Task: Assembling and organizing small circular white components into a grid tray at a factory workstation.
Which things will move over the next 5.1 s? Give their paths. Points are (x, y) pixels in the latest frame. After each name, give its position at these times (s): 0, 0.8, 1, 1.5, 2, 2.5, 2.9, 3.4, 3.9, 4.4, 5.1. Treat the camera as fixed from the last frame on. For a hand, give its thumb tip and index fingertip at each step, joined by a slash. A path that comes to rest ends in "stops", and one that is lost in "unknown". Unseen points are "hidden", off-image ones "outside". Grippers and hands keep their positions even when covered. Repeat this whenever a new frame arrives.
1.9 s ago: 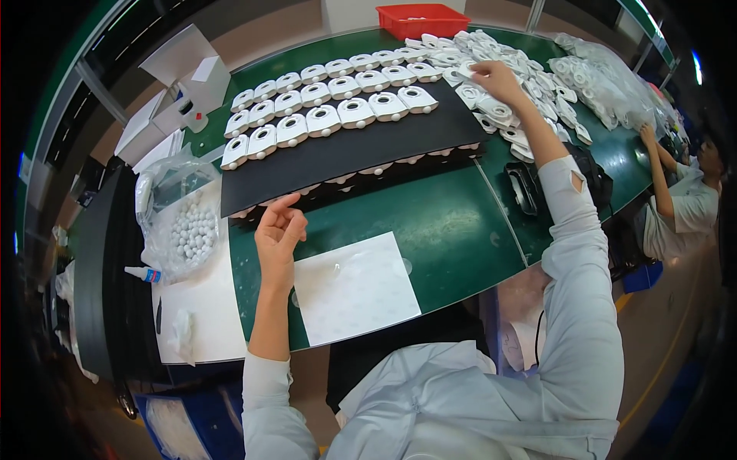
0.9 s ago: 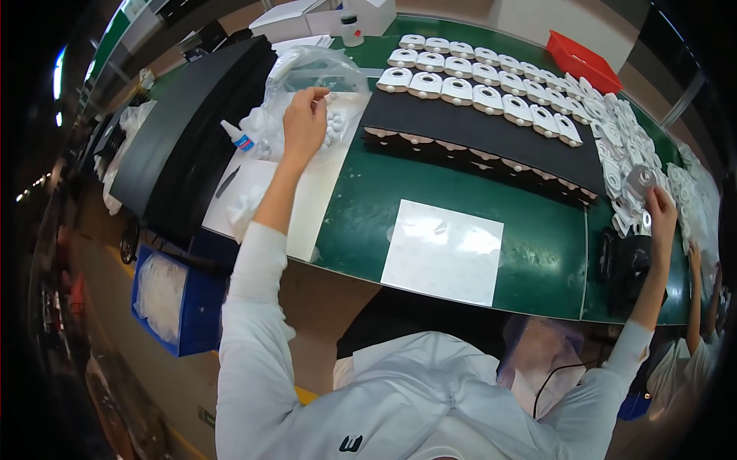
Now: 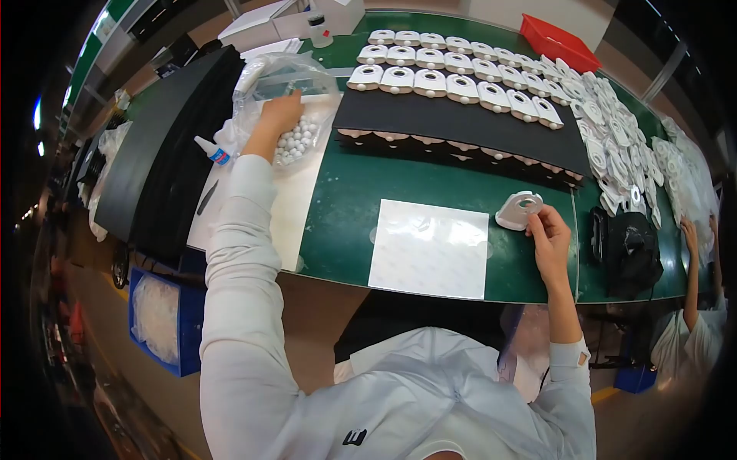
white plastic housing with round hole: (518, 210) (442, 206) (438, 211) (439, 213) (475, 192) (486, 209) (505, 185) (497, 176) (487, 176) (560, 101) (570, 123)
handful of small white balls: hidden hidden (300, 106) (399, 158) (411, 163) (429, 172) (436, 173) (438, 180) (426, 183) (414, 183) (397, 182)
left hand: (301, 106)/(298, 98) (292, 86)/(283, 87) (300, 80)/(311, 90) (409, 129)/(419, 132) (420, 143)/(429, 145) (444, 175)/(449, 159) (447, 172)/(454, 168) (453, 176)/(455, 175) (461, 195)/(458, 181) (434, 165)/(441, 162) (415, 157)/(427, 152)
right hand: (532, 215)/(528, 211) (459, 213)/(454, 206) (452, 216)/(449, 210) (453, 217)/(451, 209) (475, 200)/(469, 190) (495, 209)/(502, 205) (498, 190)/(501, 179) (494, 183)/(489, 170) (490, 187)/(483, 174) (572, 114)/(573, 103) (580, 114)/(579, 120)

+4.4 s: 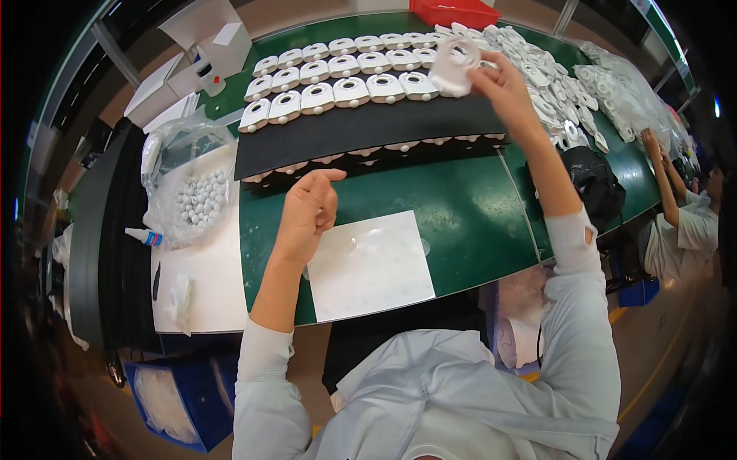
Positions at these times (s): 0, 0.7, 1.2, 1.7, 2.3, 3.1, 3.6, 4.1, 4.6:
white plastic housing with round hole: (455, 67) (476, 84) stops
white plastic housing with round hole: hidden hidden hidden hidden (555, 89) (370, 218) (358, 230) (352, 240) (400, 192)
handful of small white balls: (324, 208) (308, 214) (304, 216) (308, 209) (316, 204) (306, 199) (306, 204) (307, 203) (319, 200)
left hand: (335, 186)/(344, 178) (316, 183)/(328, 172) (312, 190)/(323, 174) (311, 189)/(323, 170) (316, 173)/(332, 169) (313, 170)/(317, 160) (313, 171)/(320, 161) (316, 172)/(321, 155) (337, 188)/(340, 177)
right hand: (471, 75)/(470, 63) (486, 71)/(487, 76) (444, 47)/(449, 39) (480, 47)/(483, 41) (565, 82)/(564, 84) (387, 227)/(382, 218) (370, 229)/(368, 223) (369, 235)/(364, 227) (401, 197)/(393, 183)

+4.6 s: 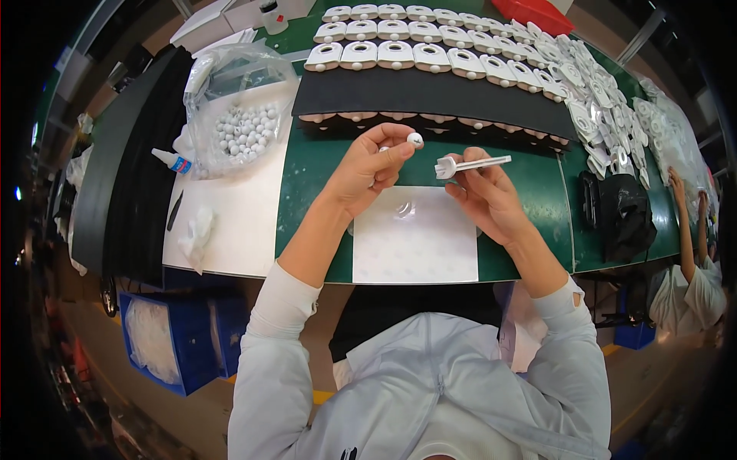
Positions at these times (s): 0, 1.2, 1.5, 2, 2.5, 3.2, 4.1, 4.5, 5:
white plastic housing with round hole: (472, 166) (472, 155) (455, 142) (324, 87) (316, 89) stops
white plastic housing with round hole: hidden hidden hidden hidden hidden hidden (607, 134) (532, 186) (527, 190)
handful of small white balls: (386, 153) (397, 164) (389, 162) (375, 160) (367, 153) hidden hidden hidden hidden
left hand: (409, 145)/(411, 135) (426, 164)/(424, 166) (425, 155)/(416, 168) (333, 107)/(392, 134) (355, 105)/(376, 128) (284, 110)/(286, 113) (337, 104)/(290, 106) (299, 91)/(277, 97) (306, 53)/(295, 63)
right hand: (471, 171)/(465, 156) (469, 157)/(466, 150) (453, 148)/(448, 134) (333, 76)/(336, 80) (346, 75)/(351, 78) (563, 129)/(570, 122) (612, 140)/(620, 134) (559, 202)/(555, 189) (535, 205)/(542, 177)

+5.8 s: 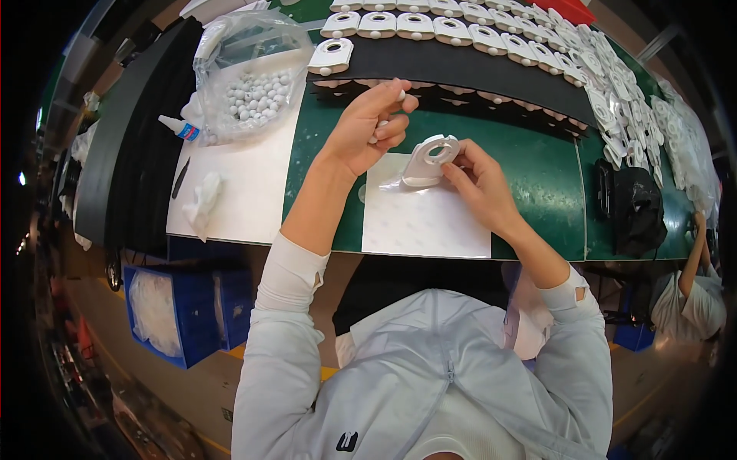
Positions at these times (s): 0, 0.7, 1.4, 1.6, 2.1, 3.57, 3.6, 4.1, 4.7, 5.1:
white plastic housing with round hole: (431, 161) (424, 173) (484, 156) (470, 162) (494, 119) (373, 56) stops
white plastic housing with round hole: hidden hidden hidden hidden hidden hidden hidden hidden (619, 143) (472, 145)
handful of small white balls: (382, 123) (376, 121) (410, 119) (417, 120) (431, 131) (389, 139) (389, 139) (389, 127) (423, 115) (402, 112)
left hand: (395, 79)/(412, 89) (392, 82)/(401, 74) (425, 116)/(432, 101) (430, 118)/(438, 104) (446, 132)/(449, 121) (412, 127)/(417, 104) (406, 128)/(412, 104) (387, 91)/(407, 112) (423, 111)/(426, 105) (413, 98)/(422, 96)
right hand: (446, 168)/(443, 161) (445, 174)/(441, 165) (490, 162)/(498, 155) (492, 166)/(491, 169) (491, 130)/(485, 116) (395, 45)/(405, 52) (403, 42)/(411, 48) (616, 146)/(619, 137) (628, 153)/(633, 144) (492, 155)/(485, 146)

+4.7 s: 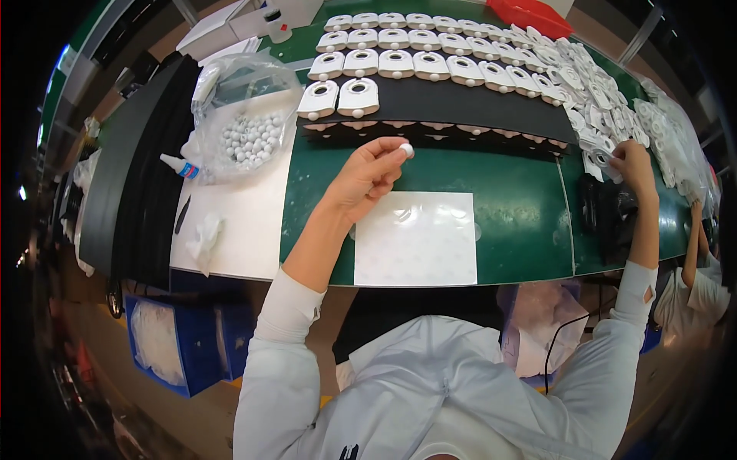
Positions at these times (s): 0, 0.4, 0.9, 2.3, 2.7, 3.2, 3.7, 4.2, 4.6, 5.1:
white plastic housing with round hole: (601, 153) (448, 181) (410, 201) (450, 198) (471, 156) (468, 158) (449, 142) (399, 95) stops
handful of small white balls: (403, 153) (384, 152) (385, 157) (414, 156) (422, 163) (426, 168) (396, 174) (369, 179) (382, 159) (389, 154)
left hand: (402, 150)/(406, 143) (392, 138)/(401, 135) (393, 142)/(399, 131) (411, 160)/(417, 146) (420, 167)/(423, 157) (425, 176)/(426, 161) (427, 179)/(419, 155) (380, 133)/(393, 144) (380, 155)/(386, 140) (387, 145)/(397, 147)
right hand: (611, 162)/(615, 151) (470, 187)/(463, 178) (427, 205)/(424, 199) (467, 200)/(464, 198) (469, 166)/(465, 153) (467, 167)/(461, 155) (454, 156)/(447, 136) (410, 88)/(409, 83) (485, 86)/(485, 79) (588, 152)/(588, 129)

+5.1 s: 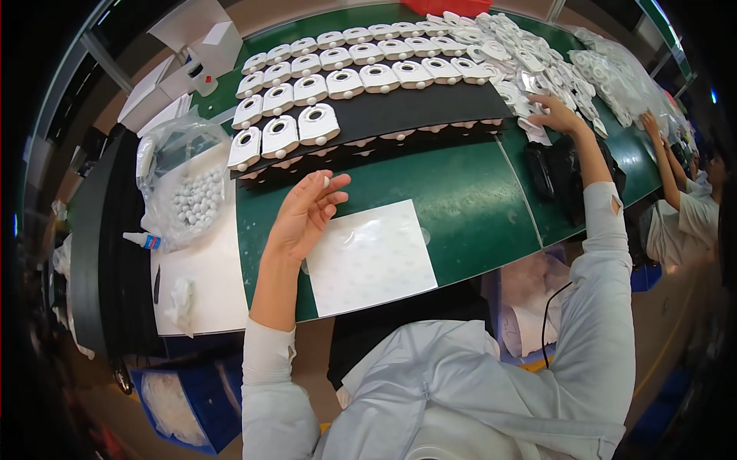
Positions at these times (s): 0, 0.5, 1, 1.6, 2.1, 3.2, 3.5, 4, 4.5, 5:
white plastic housing with round hole: (534, 113) (540, 110) (493, 145) (362, 211) (360, 216) (401, 201) (398, 204) (402, 162) (380, 159) (366, 111)
handful of small white balls: (325, 182) (334, 173) (333, 165) (328, 162) (327, 161) (352, 177) (356, 178) (362, 182) (363, 192) hidden
left hand: (320, 174)/(332, 172) (328, 172)/(340, 159) (326, 168)/(337, 163) (323, 169)/(325, 156) (322, 168)/(326, 154) (346, 188)/(349, 168) (352, 187)/(355, 169) (361, 195)/(361, 177) (371, 206)/(360, 188) (338, 169)/(335, 163)
right hand: (535, 120)/(530, 98) (543, 124)/(544, 102) (494, 161)/(498, 139) (376, 215)/(373, 209) (374, 218)/(373, 211) (409, 197)/(412, 185) (410, 197)/(412, 190) (404, 171)/(395, 158) (388, 170)/(377, 149) (375, 104)/(374, 102)

